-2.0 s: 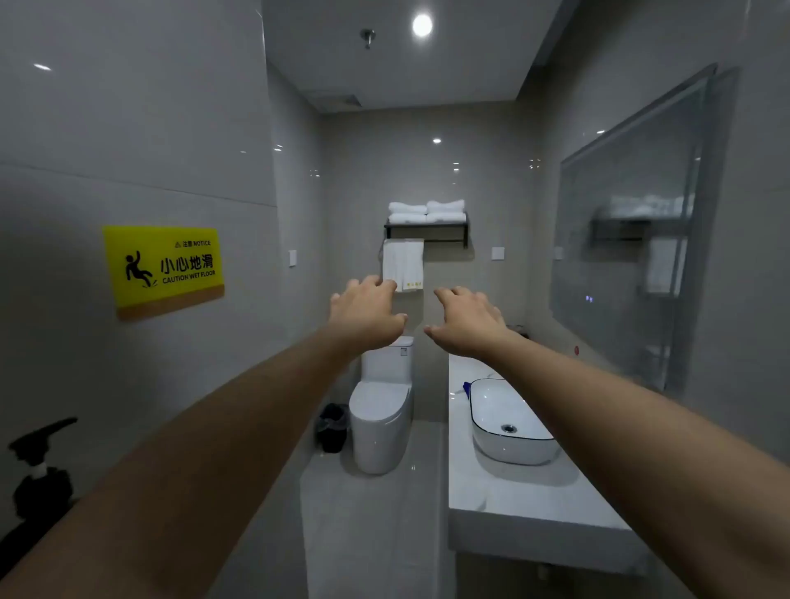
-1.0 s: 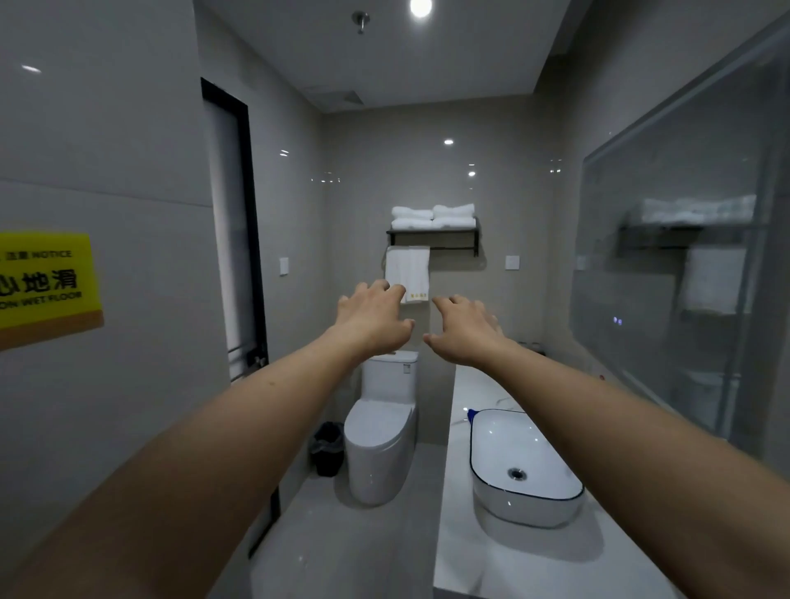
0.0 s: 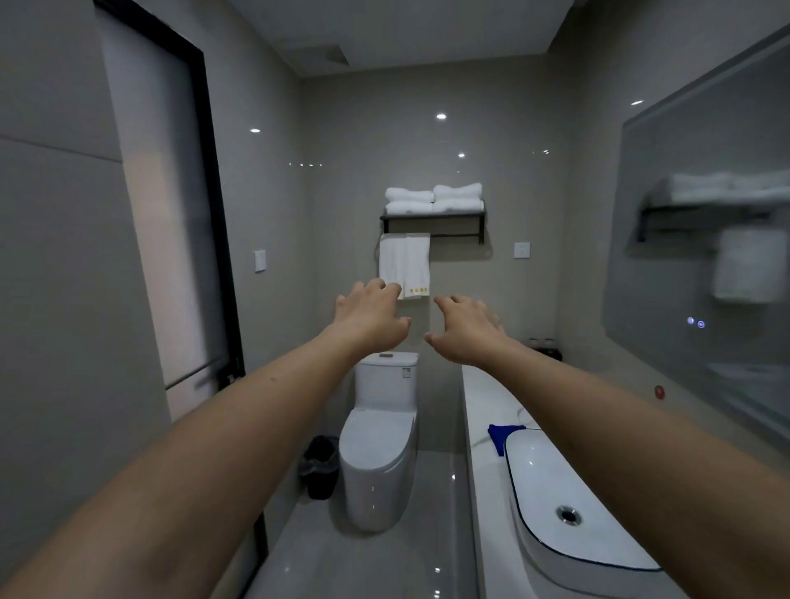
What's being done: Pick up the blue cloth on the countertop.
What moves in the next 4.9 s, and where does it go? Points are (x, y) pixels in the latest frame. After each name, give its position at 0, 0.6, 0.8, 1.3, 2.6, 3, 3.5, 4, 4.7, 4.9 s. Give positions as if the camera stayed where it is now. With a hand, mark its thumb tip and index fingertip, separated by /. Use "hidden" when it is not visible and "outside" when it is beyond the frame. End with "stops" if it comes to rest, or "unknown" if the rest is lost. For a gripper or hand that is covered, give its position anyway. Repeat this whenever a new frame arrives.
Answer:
left hand: (409, 315)/(395, 290) (384, 307)/(376, 286) (384, 303)/(376, 285) (409, 286)/(402, 273) (401, 276)/(400, 267) (431, 282)/(429, 275) (475, 298)/(475, 291) (516, 323)/(522, 319) (526, 385)/(538, 387) (522, 402)/(533, 406)
right hand: (424, 333)/(437, 300) (391, 319)/(403, 291) (389, 315)/(400, 293) (412, 291)/(420, 277) (408, 284)/(418, 274) (436, 290)/(446, 281) (480, 302)/(491, 295) (522, 329)/(538, 325) (522, 402)/(537, 411) (510, 421)/(528, 433)

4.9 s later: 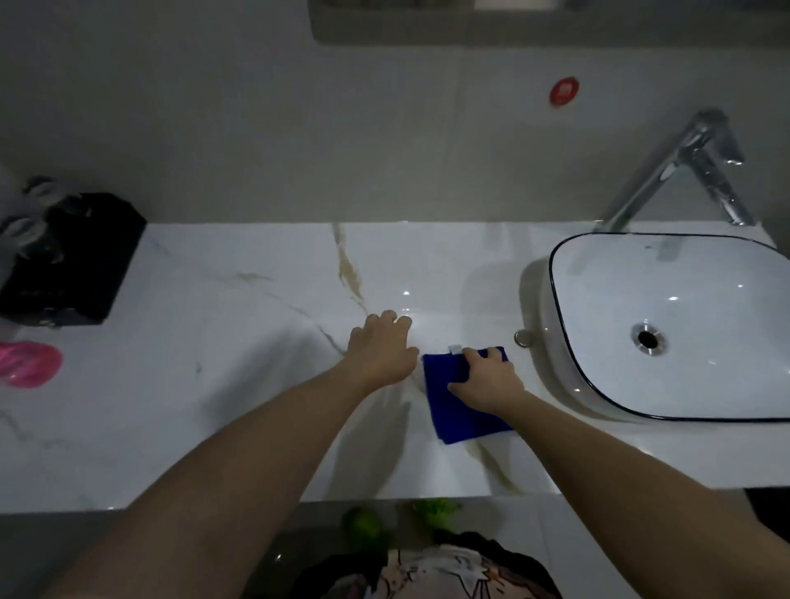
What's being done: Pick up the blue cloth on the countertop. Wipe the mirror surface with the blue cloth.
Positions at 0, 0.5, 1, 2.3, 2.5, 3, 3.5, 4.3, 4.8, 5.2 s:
blue cloth: (467, 398) (468, 379) (440, 353) outside outside outside outside outside hidden hidden
left hand: (414, 344)/(405, 322) (419, 347)/(412, 333) (411, 325)/(403, 307) outside outside outside outside outside unknown
right hand: (449, 387)/(467, 353) (456, 389)/(462, 355) (445, 375)/(451, 343) outside outside outside outside outside unknown

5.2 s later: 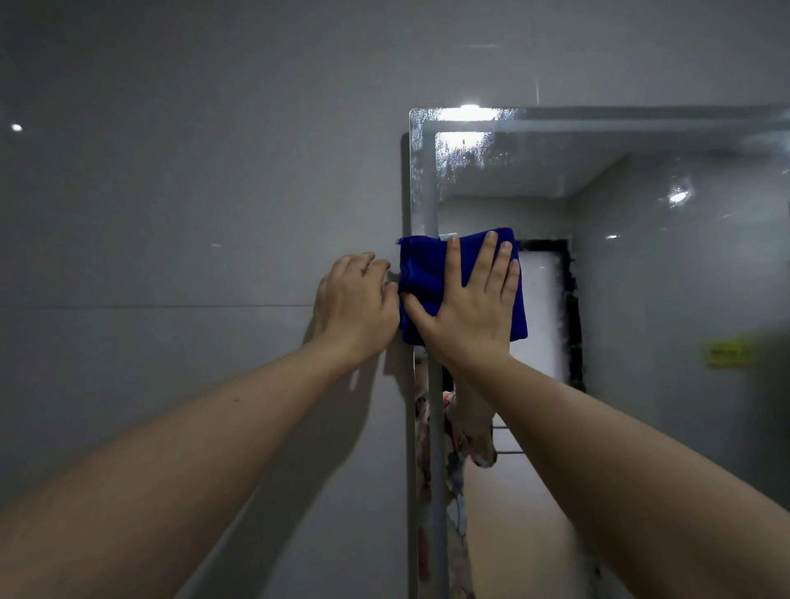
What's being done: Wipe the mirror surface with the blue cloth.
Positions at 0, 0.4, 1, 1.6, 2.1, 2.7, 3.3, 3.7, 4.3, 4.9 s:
blue cloth: (463, 287) (461, 228) (459, 155) (497, 140) (542, 152) (568, 180) (575, 242) (577, 289) (577, 377) (587, 503)
left hand: (388, 278)/(383, 264) (389, 232)/(391, 223) (388, 170)/(392, 177) (420, 142)/(420, 147) (468, 151)/(463, 144) (497, 171)/(492, 159) (492, 236)/(490, 219) (493, 298)/(494, 279) (519, 419)/(517, 385) (534, 548)/(523, 507)
right hand: (406, 291)/(461, 235) (405, 230)/(458, 176) (403, 153)/(456, 102) (448, 131)/(496, 87) (497, 140)/(539, 98) (522, 172)/(567, 128) (524, 237)/(575, 190) (523, 285)/(576, 237) (521, 380)/(572, 327) (533, 516)/(578, 451)

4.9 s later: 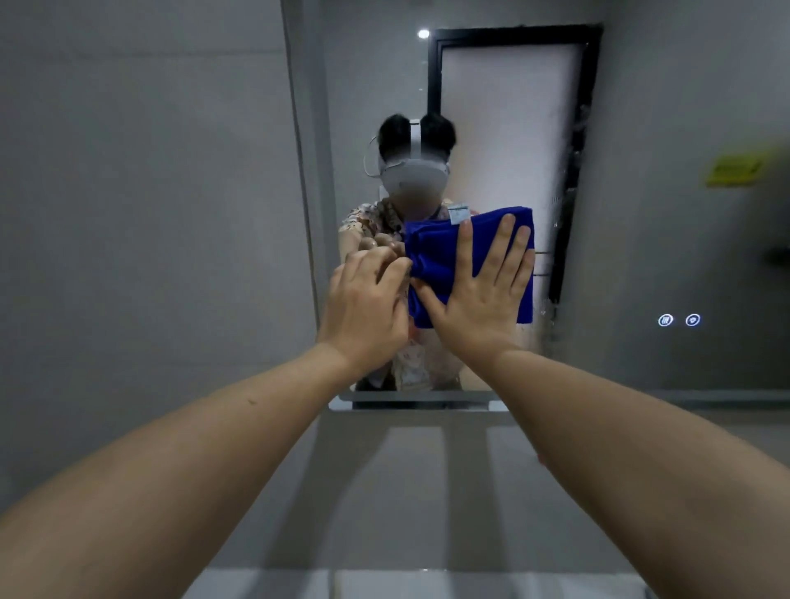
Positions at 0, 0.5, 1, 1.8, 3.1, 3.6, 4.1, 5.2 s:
blue cloth: (470, 268) (461, 325) (453, 371) (528, 385) (560, 349) (589, 263) (592, 183) outside
left hand: (401, 294)/(403, 267) (395, 368)/(396, 338) (390, 420)/(396, 398) (474, 451)/(476, 417) (510, 369)/(509, 340) (515, 287)/(520, 251) (507, 201)/(512, 165) outside
right hand: (420, 279)/(472, 222) (417, 342)/(460, 287) (411, 398)/(446, 340) (509, 415)/(508, 368) (511, 363)/(564, 305) (526, 270)/(608, 210) (524, 185)/(607, 119) outside

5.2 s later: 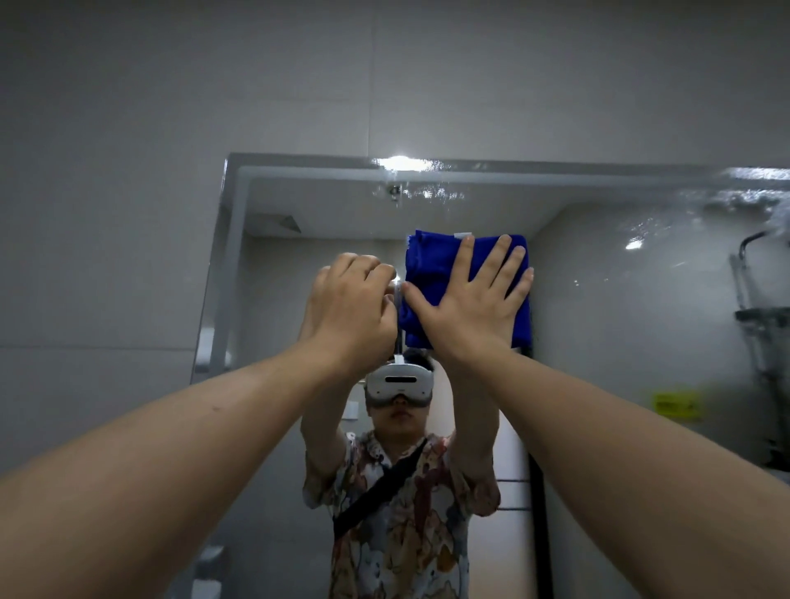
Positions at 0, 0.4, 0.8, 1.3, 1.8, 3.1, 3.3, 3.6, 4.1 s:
blue cloth: (468, 291) (463, 241) (458, 198) (485, 197) (541, 202) (576, 290) (578, 315) (581, 355) (593, 429)
left hand: (385, 300)/(386, 283) (388, 248)/(388, 234) (389, 209)/(389, 199) (414, 207)/(414, 196) (471, 215)/(469, 202) (506, 327)/(501, 312) (497, 349)/(491, 334) (503, 385)/(500, 368) (522, 464)/(517, 443)
right hand: (404, 282)/(476, 235) (403, 230)/(473, 186) (397, 187)/(466, 148) (430, 186)/(486, 142) (491, 189)/(541, 146) (522, 283)/(579, 236) (524, 309)/(583, 262) (525, 346)/(588, 298) (532, 426)/(594, 369)

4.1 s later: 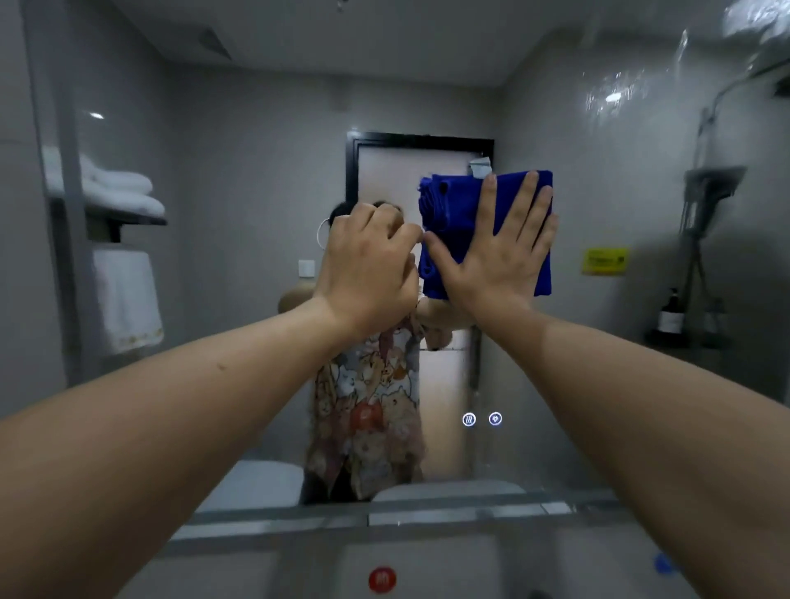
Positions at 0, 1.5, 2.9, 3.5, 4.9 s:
blue cloth: (486, 235) (477, 448) (553, 493) (565, 452) (588, 240)
left hand: (407, 260)/(407, 244) (432, 473)/(432, 451) (530, 548)/(528, 515) (535, 492)/(534, 461) (524, 236)/(527, 213)
right hand: (428, 232)/(499, 176) (429, 465)/(478, 407) (516, 523)/(556, 464) (520, 459)/(568, 410) (541, 230)/(596, 182)

